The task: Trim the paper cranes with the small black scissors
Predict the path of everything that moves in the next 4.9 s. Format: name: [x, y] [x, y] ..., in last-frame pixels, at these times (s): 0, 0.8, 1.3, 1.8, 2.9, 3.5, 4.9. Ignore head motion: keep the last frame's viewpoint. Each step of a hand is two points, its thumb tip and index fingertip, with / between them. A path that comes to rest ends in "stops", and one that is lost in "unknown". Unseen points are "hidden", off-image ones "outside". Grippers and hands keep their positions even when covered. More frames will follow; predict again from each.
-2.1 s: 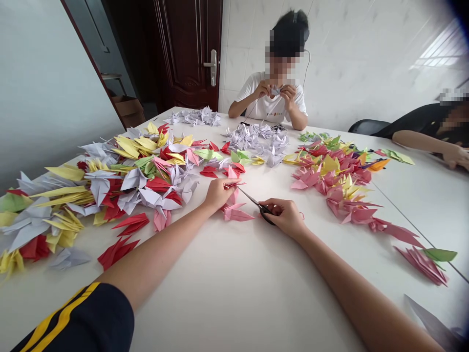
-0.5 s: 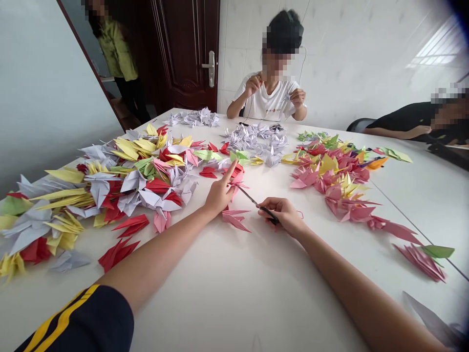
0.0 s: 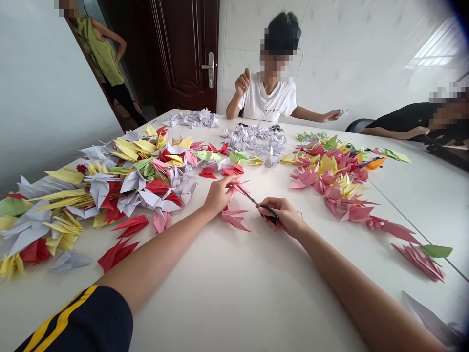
small black scissors: [259, 206] [258, 207] [257, 206] [267, 196] [257, 208] stops
pink paper crane: [237, 186] [236, 186] [233, 178] [232, 176] [235, 185] [236, 186] [231, 179]
left hand: [234, 188]/[242, 177] [231, 189]/[241, 180] [231, 185]/[236, 178] [225, 176]/[232, 170] [233, 179]/[234, 179] [232, 180]/[234, 180] [221, 166]/[227, 177]
right hand: [257, 208]/[261, 212] [256, 211]/[259, 212] [256, 212]/[258, 210] [266, 201]/[266, 201] [259, 211]/[258, 213] [258, 211]/[257, 210] [256, 209]/[254, 206]

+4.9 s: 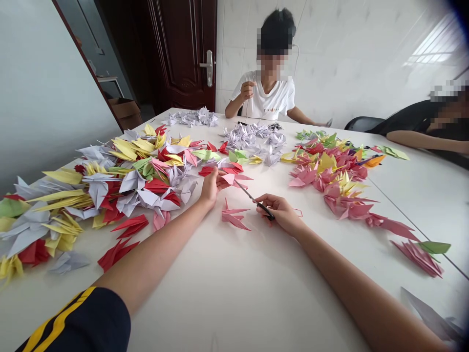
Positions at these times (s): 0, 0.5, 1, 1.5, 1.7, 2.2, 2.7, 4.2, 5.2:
small black scissors: [256, 203] [254, 206] [255, 205] [255, 205] [266, 194] [286, 186] [264, 193] [270, 190] [258, 202]
pink paper crane: [231, 178] [229, 174] [232, 174] [234, 174] [253, 157] hidden hidden hidden hidden
pink paper crane: [234, 217] [234, 217] [234, 217] [234, 217] [234, 217] [234, 217] [233, 219] [236, 184] [230, 179]
left hand: [220, 165]/[227, 176] [228, 176]/[223, 171] [229, 175]/[225, 173] [231, 175]/[225, 176] [229, 172]/[225, 174] [232, 178]/[229, 177] [250, 215]/[251, 203] [240, 194]/[247, 195] [234, 181]/[232, 183]
right hand: [255, 208]/[254, 205] [256, 213]/[256, 210] [251, 214]/[254, 209] [254, 210]/[253, 205] [265, 198]/[268, 194] [280, 187]/[284, 188] [263, 198]/[265, 193] [271, 196]/[270, 189] [260, 204]/[259, 201]

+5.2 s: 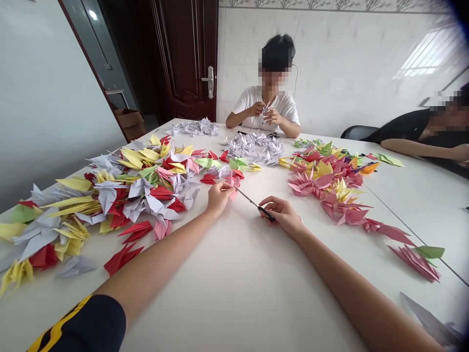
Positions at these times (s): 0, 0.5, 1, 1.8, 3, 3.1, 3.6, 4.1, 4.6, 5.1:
left hand: [235, 188]/[233, 190] [231, 193]/[228, 183] [230, 194]/[235, 186] [229, 195]/[237, 188] [229, 193]/[234, 184] [229, 191]/[232, 182] [229, 189]/[231, 180] [233, 184]/[238, 178] [232, 184]/[234, 179] [231, 184]/[233, 183]

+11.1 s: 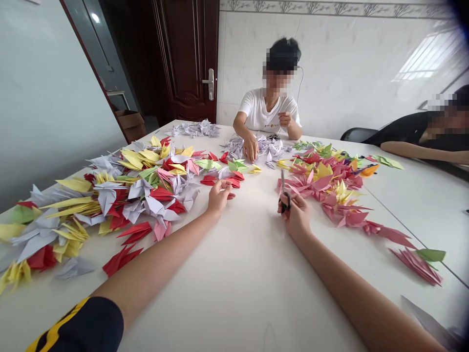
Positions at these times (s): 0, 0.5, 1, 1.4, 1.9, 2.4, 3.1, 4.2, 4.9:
small black scissors: [283, 195] [292, 201] [262, 206] [260, 207] [264, 207] [261, 207] [261, 206] [265, 203] [266, 203]
pink paper crane: [161, 230] [161, 230] [161, 230] [161, 230] [161, 230] [174, 230] [245, 262] [252, 216] [248, 204]
left hand: [232, 185]/[231, 185] [232, 187]/[231, 186] [241, 187]/[241, 188] [243, 275]/[246, 267] [158, 265]/[158, 240] [174, 241]/[176, 225] [249, 268]/[261, 273] [258, 224]/[259, 210] [248, 202]/[242, 202]
right hand: [282, 194]/[289, 203] [291, 192]/[296, 201] [259, 208]/[270, 211] [258, 211]/[268, 214] [260, 209]/[269, 212] [259, 209]/[268, 212] [258, 209]/[268, 212] [262, 204]/[270, 208] [264, 204]/[271, 205]

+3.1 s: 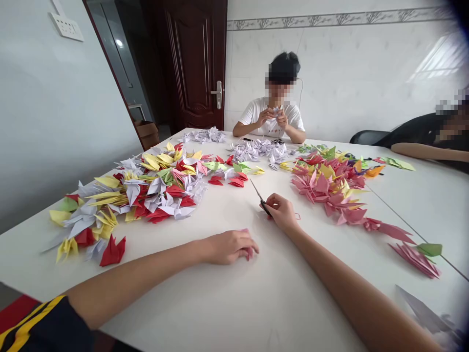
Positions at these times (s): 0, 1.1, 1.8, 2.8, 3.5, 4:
pink paper crane: [247, 248] [254, 211] [251, 200] [246, 198] [248, 201] [255, 207]
left hand: [249, 251]/[260, 256] [259, 217]/[261, 205] [250, 197]/[245, 197] [241, 196]/[247, 197] [247, 193]/[252, 196] [252, 202]/[259, 198]
right hand: [259, 203]/[268, 206] [263, 199]/[271, 203] [264, 199]/[271, 200] [263, 202]/[266, 197] [261, 203]/[266, 201] [258, 207]/[262, 201]

